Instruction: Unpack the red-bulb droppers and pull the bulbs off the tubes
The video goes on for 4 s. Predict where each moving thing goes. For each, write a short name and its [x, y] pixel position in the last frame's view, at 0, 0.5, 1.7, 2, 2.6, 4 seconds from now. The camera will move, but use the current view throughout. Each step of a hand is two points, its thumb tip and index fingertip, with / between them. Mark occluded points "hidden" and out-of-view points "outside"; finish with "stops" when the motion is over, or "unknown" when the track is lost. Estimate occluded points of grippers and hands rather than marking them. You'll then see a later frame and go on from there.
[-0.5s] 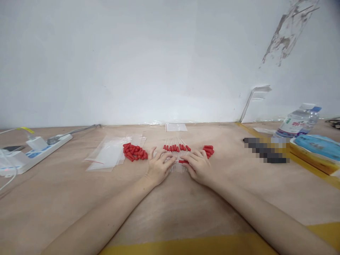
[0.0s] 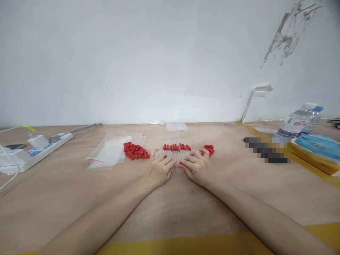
red dropper bulb: [181, 164] [181, 164] [181, 161] [183, 162] [179, 163] [207, 142]
right hand: [181, 164]/[179, 162] [184, 163]/[179, 165] [185, 160]/[182, 162] [181, 161]/[184, 163] [178, 163]/[180, 165] [211, 142]/[211, 141]

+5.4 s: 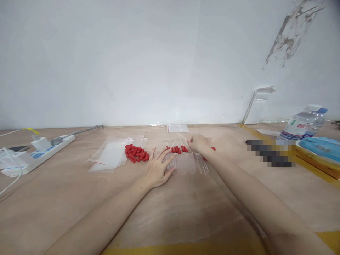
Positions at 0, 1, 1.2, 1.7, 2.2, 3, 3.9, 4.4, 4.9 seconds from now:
red dropper bulb: [190, 142] [183, 165] [182, 161] [183, 164] [183, 162] [214, 137] [210, 144] [208, 146] hidden
clear dropper tube: [183, 137] [177, 164] [177, 160] [176, 164] [178, 162] [176, 152] hidden hidden hidden
left hand: [174, 166]/[177, 154] [174, 161]/[174, 164] [173, 159]/[171, 166] [175, 160]/[174, 162] [175, 159]/[172, 166] [171, 157]/[178, 153] [182, 177]/[186, 165] [182, 174]/[185, 164] [182, 173]/[182, 164]
right hand: [189, 142]/[190, 145] [180, 164]/[183, 166] [183, 160]/[183, 163] [179, 165]/[181, 167] [184, 159]/[184, 161] [215, 140]/[214, 136] [212, 143]/[213, 144] [213, 141]/[210, 145] [192, 144]/[191, 145]

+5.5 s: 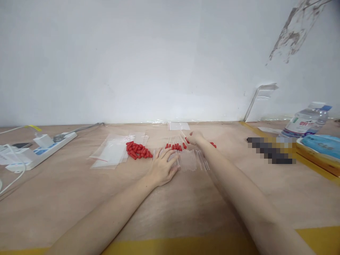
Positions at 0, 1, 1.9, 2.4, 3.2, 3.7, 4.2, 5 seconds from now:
red dropper bulb: [187, 140] [183, 164] [185, 166] [183, 158] [185, 158] [209, 138] [214, 141] [210, 151]
clear dropper tube: [183, 134] [177, 162] [178, 164] [177, 158] [177, 158] [177, 148] [182, 155] hidden
left hand: [178, 165]/[181, 156] [178, 160]/[177, 162] [177, 160]/[177, 162] [173, 154]/[171, 163] [173, 155]/[171, 160] [169, 155]/[176, 148] [186, 162]/[184, 164] [186, 172]/[189, 161]
right hand: [187, 141]/[187, 138] [182, 163]/[184, 166] [182, 166]/[185, 171] [186, 157]/[180, 158] [187, 157]/[184, 158] [208, 139]/[205, 137] [216, 141]/[216, 142] [208, 152]/[210, 153]

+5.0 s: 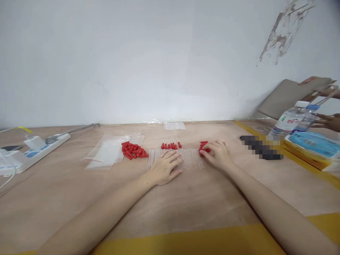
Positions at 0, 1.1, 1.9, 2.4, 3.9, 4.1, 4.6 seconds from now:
red dropper bulb: [180, 145] [182, 139] [182, 161] [180, 160] [194, 148] [207, 136] [207, 139]
clear dropper tube: [177, 138] [180, 133] [177, 159] [175, 159] [171, 147] [172, 149] [177, 158]
left hand: [181, 170]/[184, 160] [180, 168]/[180, 156] [174, 160]/[179, 159] [174, 159]/[173, 161] [165, 153]/[168, 150] [169, 154]/[176, 149] [177, 164]/[179, 166]
right hand: [203, 151]/[204, 151] [182, 138]/[185, 142] [183, 161]/[181, 162] [180, 160]/[182, 162] [192, 149]/[191, 149] [208, 140]/[206, 136] [210, 141]/[210, 140]

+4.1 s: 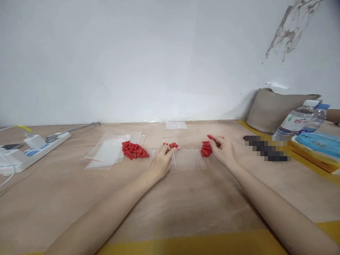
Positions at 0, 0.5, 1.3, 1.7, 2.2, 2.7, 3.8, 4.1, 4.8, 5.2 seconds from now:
clear dropper tube: [174, 149] [178, 158] hidden hidden hidden hidden hidden hidden hidden hidden
red dropper bulb: [177, 147] [177, 147] [177, 147] [177, 147] [178, 145] [186, 159] [181, 160] [182, 159] [181, 159] [188, 155]
clear dropper tube: hidden hidden hidden [176, 139] [178, 136] [179, 157] [176, 159] [175, 160] [174, 158] [171, 156]
left hand: [170, 155]/[177, 150] [178, 165]/[180, 167] [182, 170]/[183, 161] [181, 171]/[183, 161] [180, 168]/[182, 159] [174, 157]/[178, 155] [177, 158]/[172, 165] [176, 158]/[174, 160] [172, 155]/[170, 161] [170, 154]/[169, 162]
right hand: [211, 140]/[209, 136] [213, 141]/[213, 141] [210, 135]/[211, 137] [181, 142]/[181, 144] [177, 142]/[181, 143] [187, 159]/[189, 161] [184, 159]/[182, 161] [181, 160]/[182, 161] [184, 158]/[182, 161] [189, 154]/[187, 158]

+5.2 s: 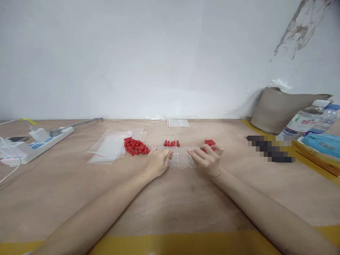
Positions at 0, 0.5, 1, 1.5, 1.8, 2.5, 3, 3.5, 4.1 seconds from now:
red dropper bulb: [190, 152] [216, 131] [211, 137] [210, 141] [210, 141] hidden hidden hidden hidden
clear dropper tube: [173, 153] [179, 149] [182, 156] hidden hidden hidden hidden hidden hidden
clear dropper with red bulb: [178, 142] [178, 142] [178, 142] [178, 142] [178, 142] [176, 143] [189, 155] [183, 157] [182, 156]
left hand: [171, 151]/[171, 159] [177, 153]/[183, 151] [188, 163]/[184, 163] [188, 173]/[188, 158] [184, 169]/[186, 159] [174, 162]/[169, 148] [177, 156]/[182, 151] [177, 156]/[179, 157] [178, 156]/[178, 158]
right hand: [191, 151]/[189, 156] [217, 134]/[219, 130] [214, 136]/[215, 136] [212, 137]/[213, 137] [211, 134]/[210, 135] [179, 145]/[179, 143] [192, 157]/[188, 148] [184, 160]/[183, 157] [183, 157]/[184, 158]

